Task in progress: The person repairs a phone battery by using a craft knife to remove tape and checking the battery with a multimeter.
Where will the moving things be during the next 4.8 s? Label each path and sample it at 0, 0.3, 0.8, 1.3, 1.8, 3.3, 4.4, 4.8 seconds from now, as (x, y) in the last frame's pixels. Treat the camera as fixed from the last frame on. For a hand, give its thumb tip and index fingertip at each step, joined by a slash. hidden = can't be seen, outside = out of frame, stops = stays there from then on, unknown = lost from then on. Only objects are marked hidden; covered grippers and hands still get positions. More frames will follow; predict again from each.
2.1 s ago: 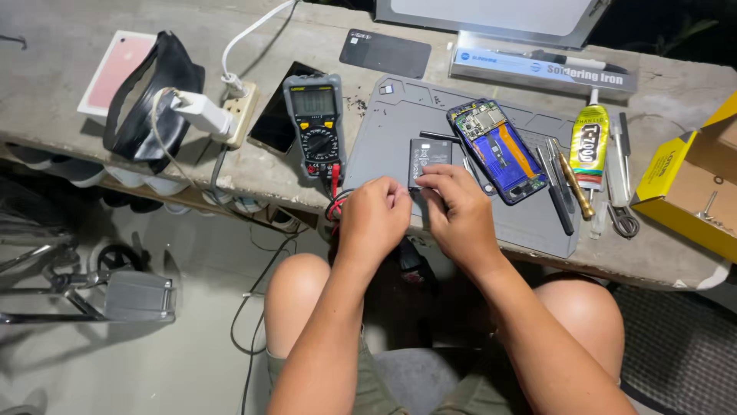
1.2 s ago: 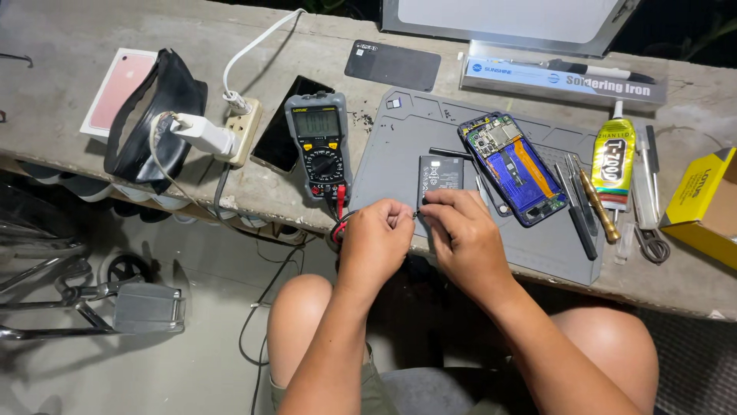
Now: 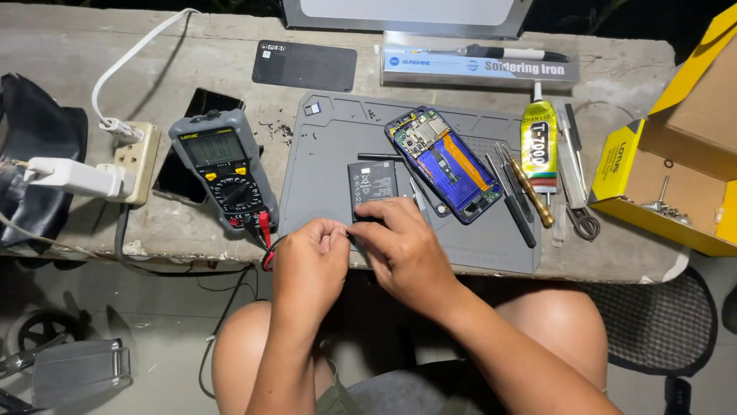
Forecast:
silver craft knife: (571, 159) (571, 159) (571, 159) (571, 159) (571, 159) (405, 252) (408, 240) (404, 244)
left hand: (341, 235)/(348, 235) (339, 235)/(347, 235) (340, 235)/(349, 236) (362, 221)/(360, 221) (402, 209)/(400, 210) (356, 219)/(364, 198) (364, 225)/(372, 212) (379, 230)/(378, 215)
right hand: (359, 233)/(351, 234) (359, 234)/(351, 234) (365, 232)/(354, 234) (508, 184)/(504, 169) (594, 166)/(587, 178) (429, 286)/(430, 284) (410, 247)/(381, 254) (401, 250)/(369, 251)

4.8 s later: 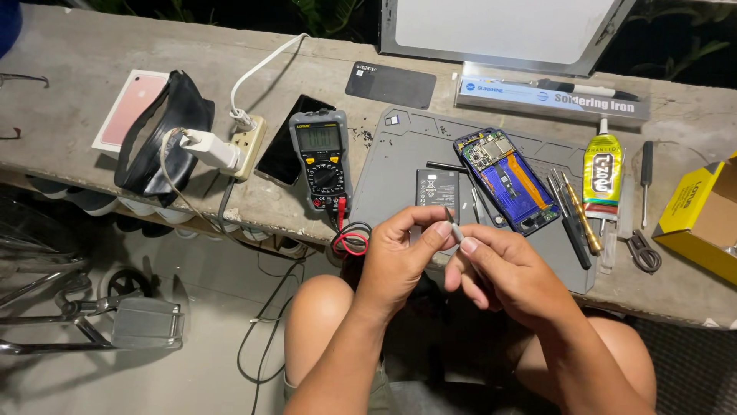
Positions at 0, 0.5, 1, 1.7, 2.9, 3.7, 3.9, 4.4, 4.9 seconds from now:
silver craft knife: (464, 243) (465, 240) (472, 258) (473, 262) (668, 216) (469, 247) (472, 246) (458, 262) (437, 247)
left hand: (447, 223)/(447, 211) (449, 221)/(448, 210) (433, 210)/(444, 206) (437, 212)/(445, 218) (458, 203)/(465, 187) (388, 202)/(391, 190) (397, 231)/(404, 223) (402, 248)/(405, 224) (405, 250)/(406, 229)
right hand: (464, 243)/(434, 242) (462, 240)/(437, 243) (466, 241)/(441, 244) (468, 246)/(440, 246) (662, 225)/(677, 223) (474, 248)/(462, 236) (456, 244)/(441, 226) (455, 242)/(438, 233) (446, 251)/(432, 238)

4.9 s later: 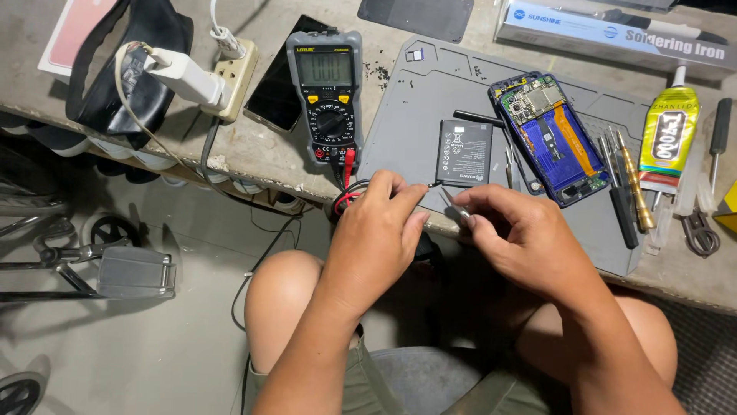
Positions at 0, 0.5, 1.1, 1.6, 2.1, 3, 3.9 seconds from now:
black phone battery: (464, 153) (464, 153) (464, 153) (464, 153) (464, 153) (461, 159) (449, 169)
silver craft knife: (464, 216) (463, 214) (463, 216) (461, 217) (468, 214) (467, 219) (497, 224)
left hand: (423, 216)/(426, 192) (426, 216)/(423, 190) (424, 217)/(421, 191) (424, 217)/(420, 191) (425, 196)/(430, 195) (425, 199)/(431, 199) (411, 211)/(418, 206)
right hand: (473, 221)/(456, 205) (470, 220)/(453, 201) (469, 221)/(453, 202) (467, 223)/(450, 207) (474, 221)/(456, 203) (473, 228)/(452, 220) (462, 212)/(457, 197)

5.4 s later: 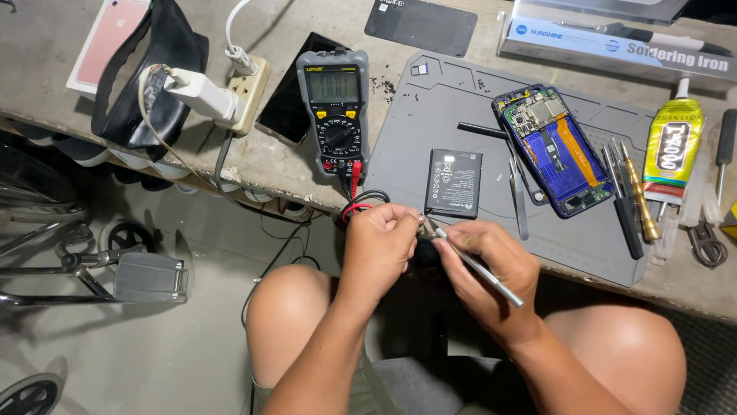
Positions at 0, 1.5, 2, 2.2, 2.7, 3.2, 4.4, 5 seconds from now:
silver craft knife: (474, 265) (472, 262) (473, 261) (471, 262) (482, 252) (487, 235) hidden hidden
right hand: (438, 239)/(449, 245) (438, 239)/(441, 232) (437, 241)/(443, 229) (437, 240)/(440, 230) (442, 238)/(445, 230) (490, 304)/(481, 183) (494, 235)/(468, 210) (454, 228)/(436, 225)

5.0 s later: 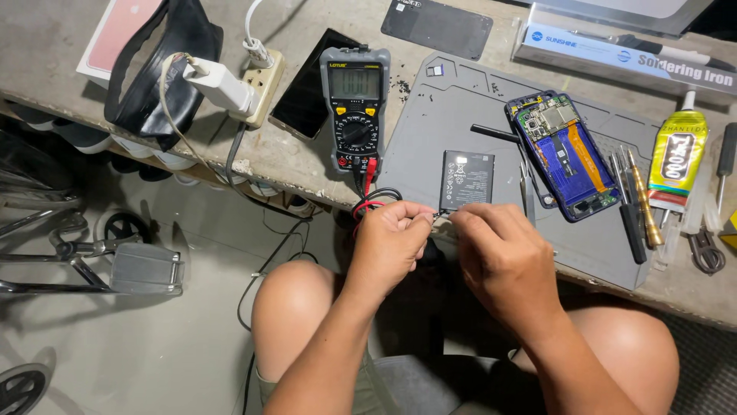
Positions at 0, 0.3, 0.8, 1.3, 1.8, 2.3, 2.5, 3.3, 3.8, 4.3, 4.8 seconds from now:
right hand: (468, 227)/(451, 224) (457, 225)/(447, 225) (456, 221)/(445, 225) (452, 216)/(441, 220) (453, 216)/(441, 223) (452, 213)/(441, 219) (455, 211)/(444, 214) (450, 211)/(444, 214) (450, 211)/(444, 214) (455, 214)/(446, 225) (456, 213)/(446, 226)

